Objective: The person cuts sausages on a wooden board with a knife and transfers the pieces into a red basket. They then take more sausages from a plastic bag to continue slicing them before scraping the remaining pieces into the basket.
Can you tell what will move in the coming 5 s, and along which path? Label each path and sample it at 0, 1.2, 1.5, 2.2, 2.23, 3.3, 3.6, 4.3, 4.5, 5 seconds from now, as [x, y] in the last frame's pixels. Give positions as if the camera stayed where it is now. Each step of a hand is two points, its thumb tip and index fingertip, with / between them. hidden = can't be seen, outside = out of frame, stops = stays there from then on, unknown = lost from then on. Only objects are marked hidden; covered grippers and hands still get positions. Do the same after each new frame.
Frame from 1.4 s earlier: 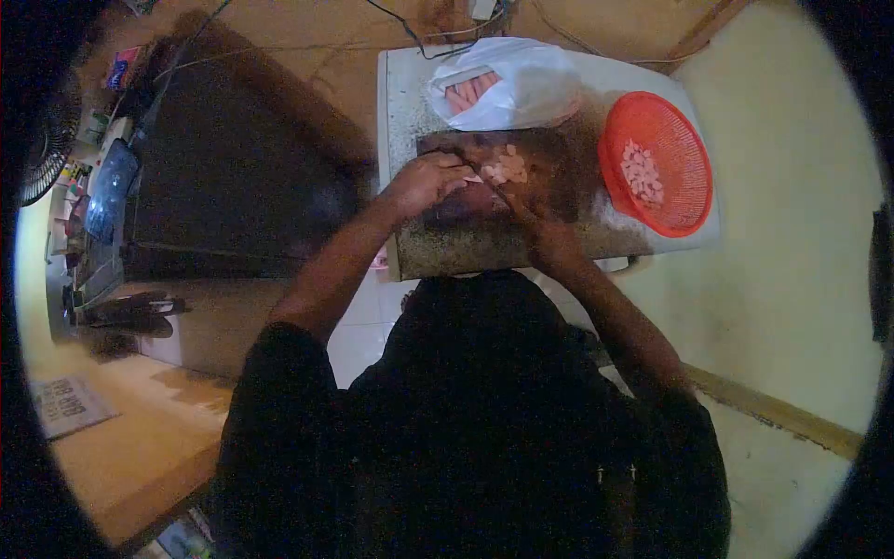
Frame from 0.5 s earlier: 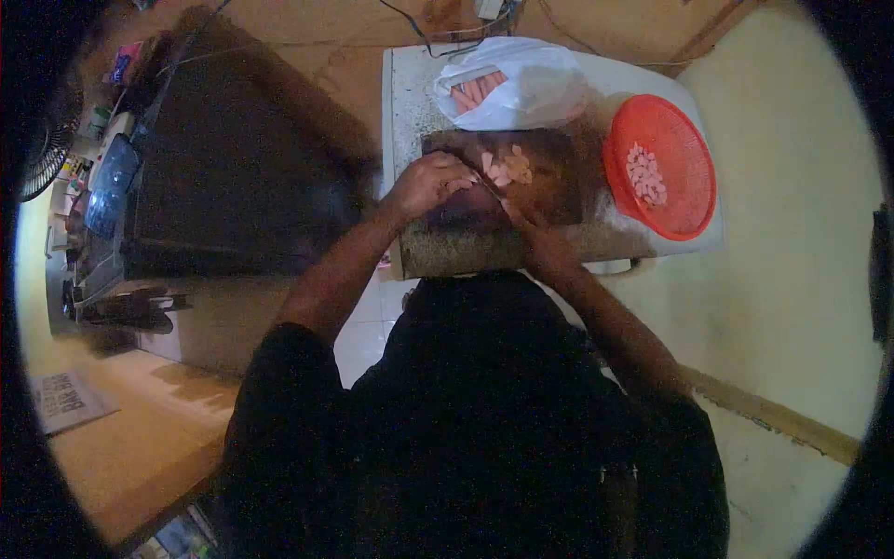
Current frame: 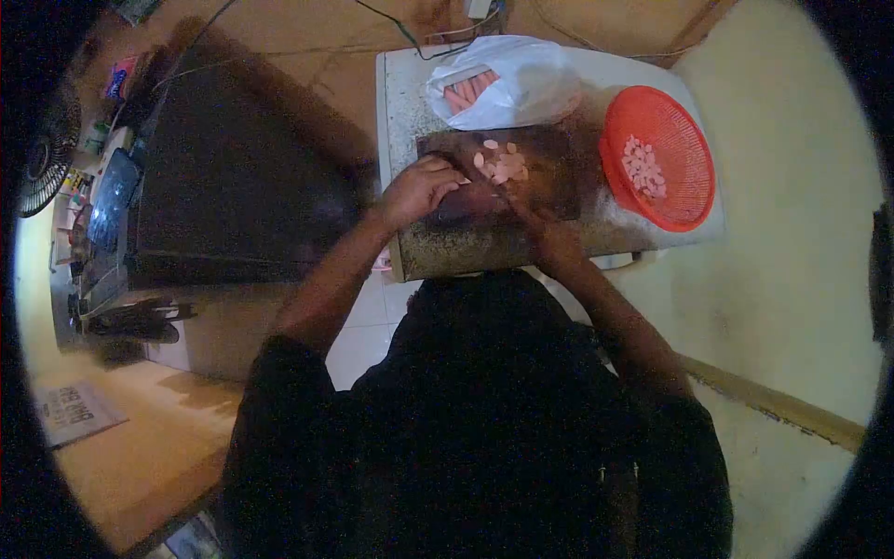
kitchen knife with green handle: [500, 191] [493, 204] [488, 201] [489, 200] [491, 200] [555, 204] [565, 199] [589, 202] [585, 203] [649, 225]
pile of sausage slices: [501, 164] [501, 164] [501, 164] [501, 164] [501, 164] [501, 164] [504, 164] [551, 171] [550, 173] [549, 178]
left hand: [458, 190]/[464, 183] [463, 195]/[463, 185] [462, 194]/[460, 184] [460, 196]/[453, 187] [459, 196]/[453, 187] [443, 190]/[441, 174] [511, 190]/[480, 144] [545, 178]/[539, 143] [554, 206]/[563, 173] [535, 168]/[539, 147]
right hand: [532, 242]/[515, 200] [519, 241]/[501, 204] [514, 236]/[495, 200] [519, 238]/[497, 205] [517, 238]/[496, 206] [576, 239]/[566, 213] [579, 236]/[575, 210] [605, 241]/[604, 223] [604, 239]/[597, 222] [672, 279]/[666, 253]

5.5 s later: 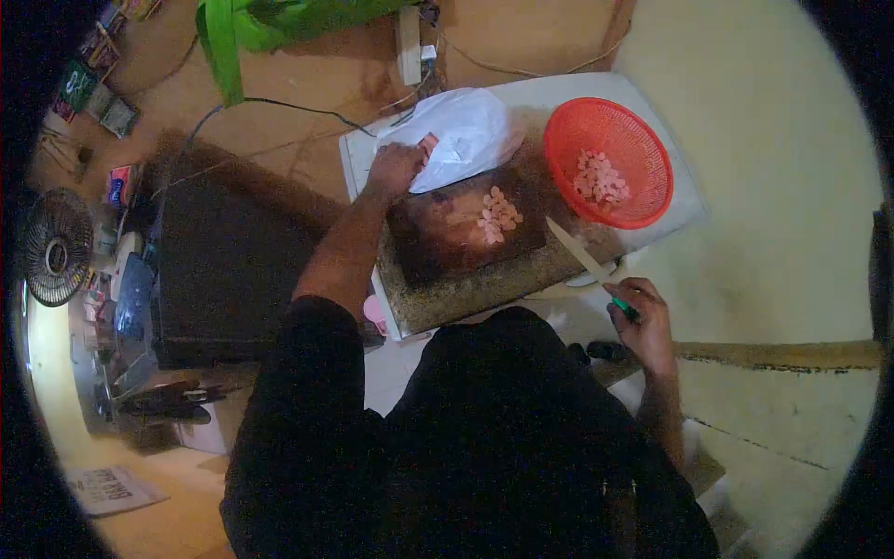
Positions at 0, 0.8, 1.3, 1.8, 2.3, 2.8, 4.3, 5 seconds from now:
kitchen knife with green handle: [584, 257] [557, 255] [508, 252] [479, 242] [477, 242] [475, 243] [469, 243] [466, 243]
pink sausage: hidden [414, 140] [440, 240] [449, 239] [452, 236] [451, 237] [446, 238] [441, 238]
left hand: [420, 164]/[418, 160] [418, 151]/[416, 149] [422, 245]/[431, 231] [442, 246]/[460, 235] [440, 244]/[457, 235] [441, 245]/[453, 235] [439, 247]/[443, 236] [441, 249]/[442, 237]
right hand: [615, 310]/[610, 286] [592, 307]/[585, 285] [538, 289]/[530, 260] [517, 280]/[491, 247] [515, 285]/[487, 250] [513, 281]/[485, 248] [511, 277]/[480, 245] [506, 279]/[476, 248]

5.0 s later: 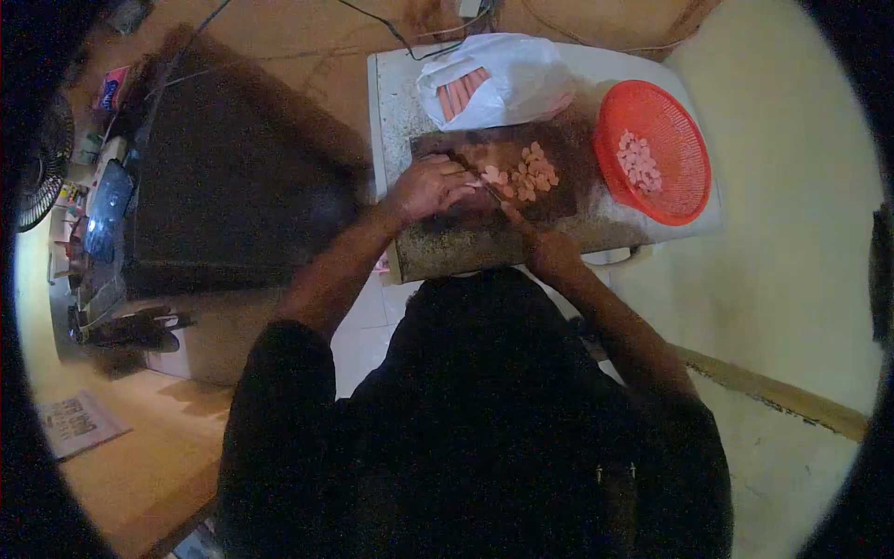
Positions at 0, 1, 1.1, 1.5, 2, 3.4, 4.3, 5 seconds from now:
kitchen knife with green handle: [496, 194] [571, 184] [577, 195] [566, 201] [508, 197] [503, 192] [494, 191] [503, 193]
right hand: [531, 242]/[506, 202] [591, 223]/[586, 195] [592, 223]/[587, 198] [582, 235]/[576, 207] [537, 237]/[522, 198] [532, 237]/[510, 194] [525, 239]/[504, 196] [539, 236]/[520, 199]

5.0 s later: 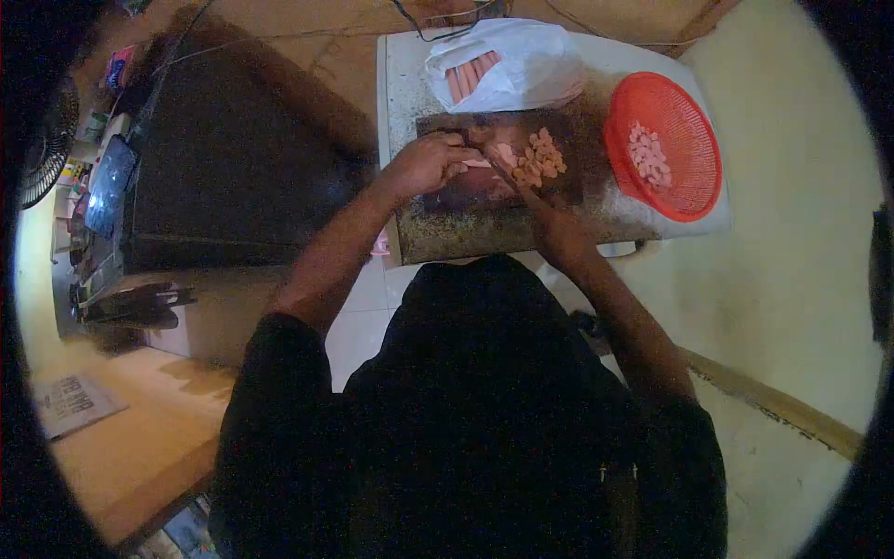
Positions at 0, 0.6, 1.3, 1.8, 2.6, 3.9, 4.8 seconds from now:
kitchen knife with green handle: [508, 177] [499, 173] [495, 173] [492, 173] [500, 173] [492, 171] [488, 173]
right hand: [543, 223]/[525, 184] [526, 213]/[506, 172] [527, 216]/[505, 176] [520, 214]/[500, 176] [536, 222]/[513, 184] [527, 217]/[501, 180] [522, 217]/[493, 177]

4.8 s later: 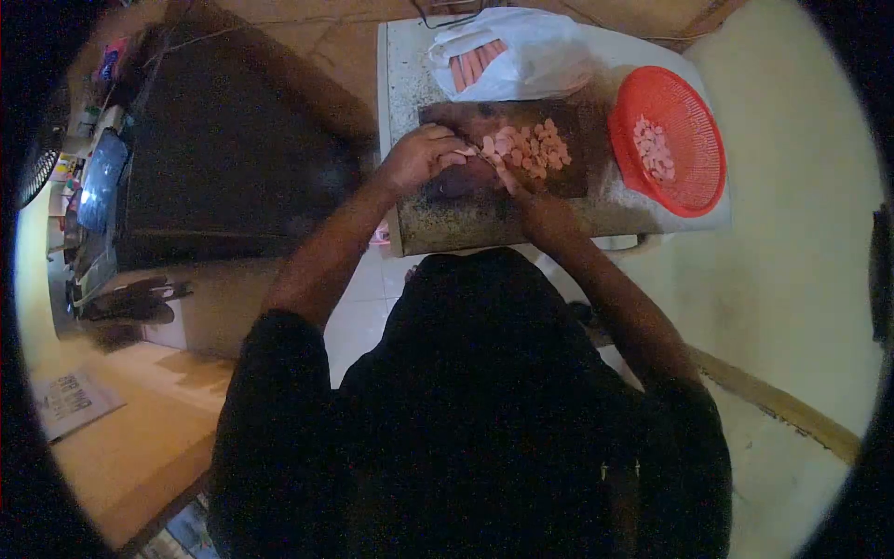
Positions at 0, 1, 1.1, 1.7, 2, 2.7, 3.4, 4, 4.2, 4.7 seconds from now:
kitchen knife with green handle: [493, 164] [492, 157] [489, 163] [485, 163] [483, 164] [484, 160] [482, 160] [508, 159] [515, 156] [543, 170]
left hand: [462, 162]/[468, 150] [452, 157]/[462, 146] [452, 158]/[460, 148] [453, 157]/[459, 147] [451, 158]/[455, 149] [448, 155]/[453, 149] [446, 158]/[448, 151] [445, 163]/[445, 155] [454, 152]/[454, 134] [496, 147]/[499, 138]
right hand: [527, 209]/[498, 167] [530, 210]/[505, 164] [522, 209]/[498, 166] [514, 205]/[492, 168] [510, 212]/[490, 169] [518, 202]/[492, 167] [513, 201]/[486, 160] [536, 203]/[520, 172] [548, 200]/[530, 175] [573, 202]/[551, 184]

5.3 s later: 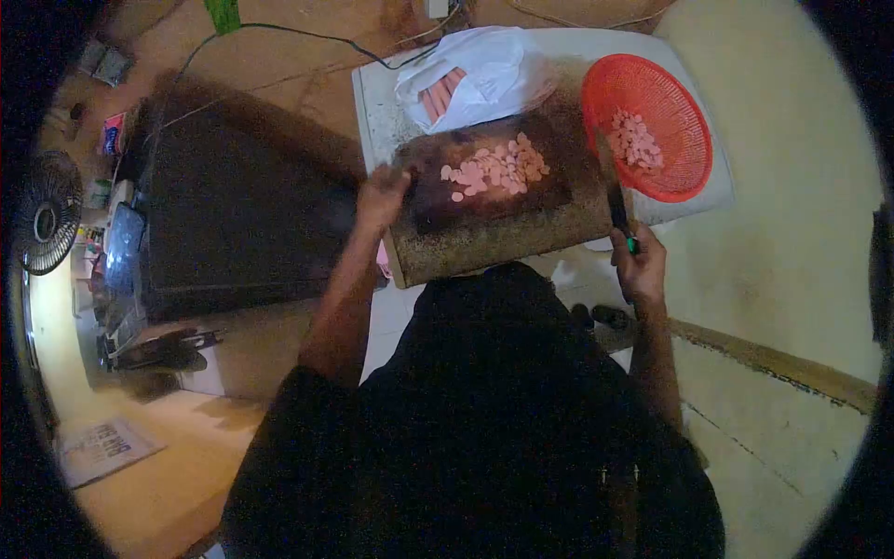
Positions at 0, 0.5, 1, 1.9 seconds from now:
kitchen knife with green handle: [615, 193] [682, 217] [713, 231] [663, 166]
dark wooden cutting board: [485, 173] [484, 175] [580, 78] [647, 65]
pile of sausage slices: [497, 168] [497, 168] [615, 94] [693, 165]
left hand: [400, 177]/[390, 166] [417, 185]/[411, 182] [540, 14]/[525, 14] [666, 25]/outside
right hand: [615, 233]/[616, 223] [669, 255]/[673, 247] [705, 265]/[701, 245] [653, 188]/[674, 153]

